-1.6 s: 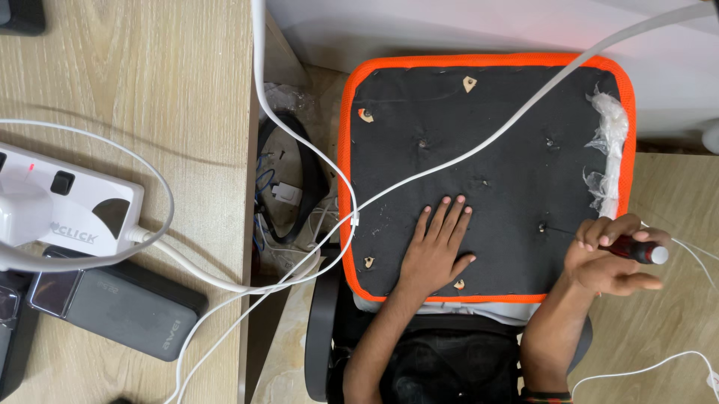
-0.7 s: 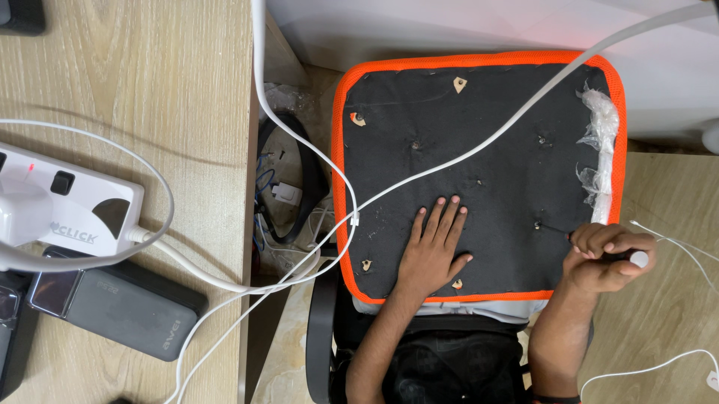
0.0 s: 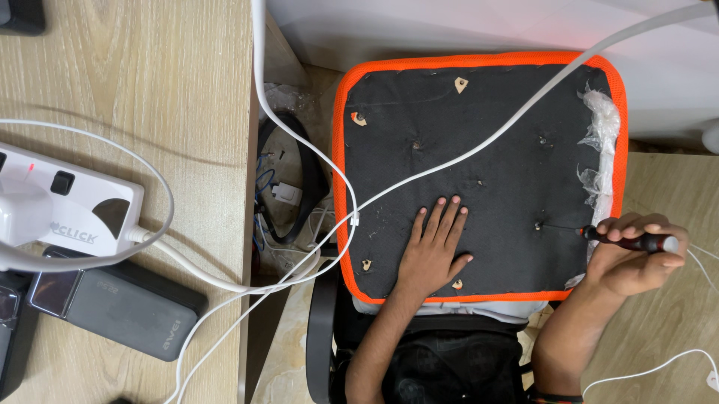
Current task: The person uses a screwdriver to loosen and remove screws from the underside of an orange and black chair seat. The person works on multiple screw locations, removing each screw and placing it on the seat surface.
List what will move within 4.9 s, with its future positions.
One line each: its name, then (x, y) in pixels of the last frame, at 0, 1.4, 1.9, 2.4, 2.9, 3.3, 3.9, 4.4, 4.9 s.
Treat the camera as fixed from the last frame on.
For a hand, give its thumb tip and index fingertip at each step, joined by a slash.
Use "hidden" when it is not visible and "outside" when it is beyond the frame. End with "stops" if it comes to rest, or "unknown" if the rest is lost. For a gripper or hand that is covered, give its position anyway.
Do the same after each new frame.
right hand: (683, 267)/(643, 241) (680, 272)/(640, 252) (669, 273)/(646, 250) (710, 260)/(662, 257) (581, 234)/(591, 221) (562, 230)/(590, 221) (569, 226)/(586, 225) (554, 226)/(566, 228) (558, 223)/(564, 226)

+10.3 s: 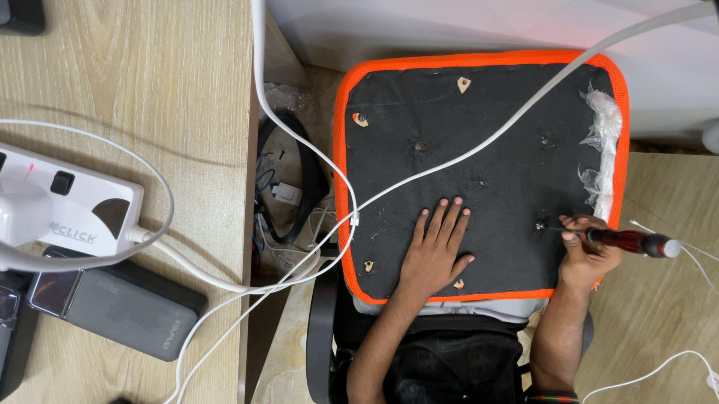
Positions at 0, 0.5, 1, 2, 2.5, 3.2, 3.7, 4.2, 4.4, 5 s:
red and black screwdriver: (609, 238) (615, 240) (617, 239) (623, 239) (623, 225) (616, 237) (604, 238) (596, 230) (598, 230) (614, 232)
right hand: (565, 228)/(579, 223) (565, 228)/(585, 222) (563, 228)/(579, 226) (567, 227)/(588, 221) (566, 223)/(577, 219) (561, 228)/(563, 215) (562, 230)/(554, 228) (560, 231)/(546, 227) (561, 231)/(549, 228) (568, 231)/(556, 228)

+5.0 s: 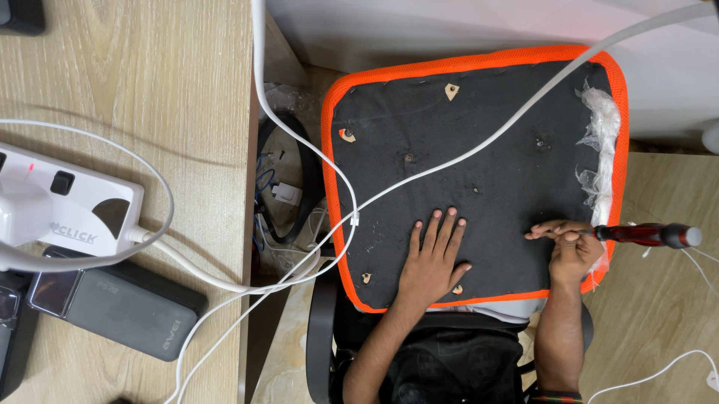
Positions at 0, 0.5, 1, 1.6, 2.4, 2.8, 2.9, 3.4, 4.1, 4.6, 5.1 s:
orange and black chair seat: (476, 182) (474, 181) (475, 182) (476, 182) (475, 183) (476, 181) (474, 178) (450, 179) (426, 179) stops
red and black screwdriver: (616, 233) (594, 234) (638, 231) (631, 227) (642, 273) (575, 254) (597, 275) (547, 246) (566, 262) (584, 192) (572, 190)
left hand: (472, 265)/(461, 222) (472, 264)/(461, 220) (472, 264)/(461, 222) (472, 264)/(462, 223) (471, 264)/(460, 222) (473, 260)/(463, 213) (472, 255)/(462, 209) (457, 254)/(441, 211) (442, 254)/(420, 215) stops
right hand: (570, 232)/(558, 229) (571, 233)/(556, 231) (595, 227)/(586, 231) (580, 228)/(570, 226) (596, 260)/(586, 256) (578, 279)/(572, 272) (589, 286)/(584, 275) (560, 271)/(564, 266) (567, 269)/(559, 265) (538, 203)/(530, 201) (529, 196)/(522, 198)

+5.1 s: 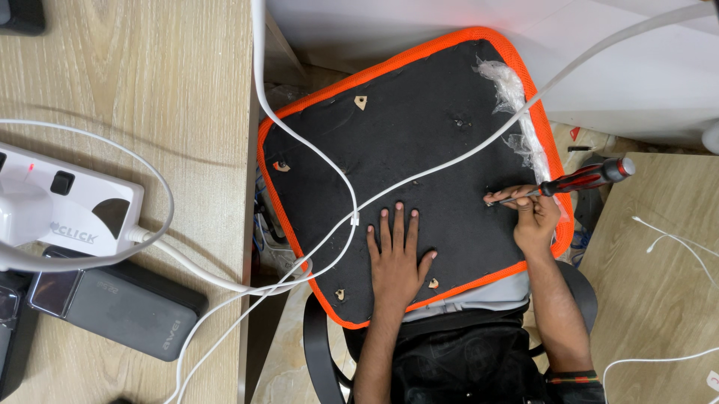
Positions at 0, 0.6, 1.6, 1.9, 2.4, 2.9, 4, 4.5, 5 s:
orange and black chair seat: (416, 177) (425, 178) (478, 179) (477, 178) (476, 178) (473, 176) stops
red and black screwdriver: (563, 184) (561, 179) (610, 225) (628, 226) (614, 237) (614, 229) (610, 229) (604, 236) (603, 236)
left hand: (437, 250)/(413, 214) (446, 257)/(424, 217) (477, 260)/(469, 216) (475, 259)/(468, 217) (477, 255)/(467, 215) (473, 250)/(465, 214) stops
right hand: (521, 192)/(514, 193) (522, 190)/(517, 193) (569, 222)/(561, 225) (584, 221)/(577, 223) (568, 222)/(569, 222) (558, 219)/(568, 220) (555, 218)/(571, 216) stops

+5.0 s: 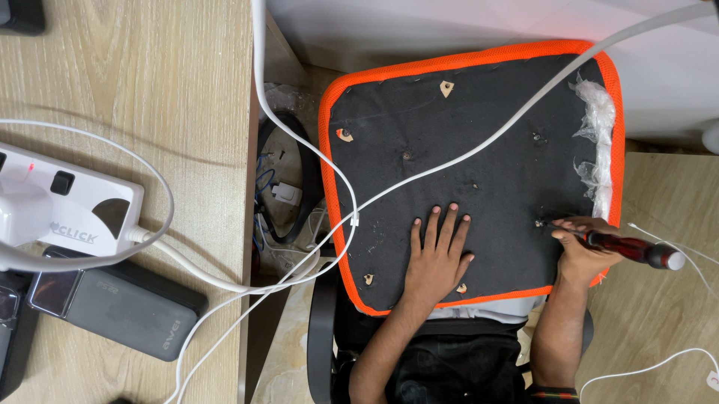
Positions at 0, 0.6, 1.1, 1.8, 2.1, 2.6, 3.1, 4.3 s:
red and black screwdriver: (609, 242) (599, 246) (612, 232) (608, 234) (616, 223) (615, 219) (612, 229) (611, 228)
right hand: (558, 224)/(580, 225) (550, 226)/(570, 227) (560, 220)/(567, 221) (550, 220)/(568, 223) (566, 222)/(571, 214) (567, 222)/(574, 212) (569, 227)/(574, 218) (562, 220)/(568, 212)

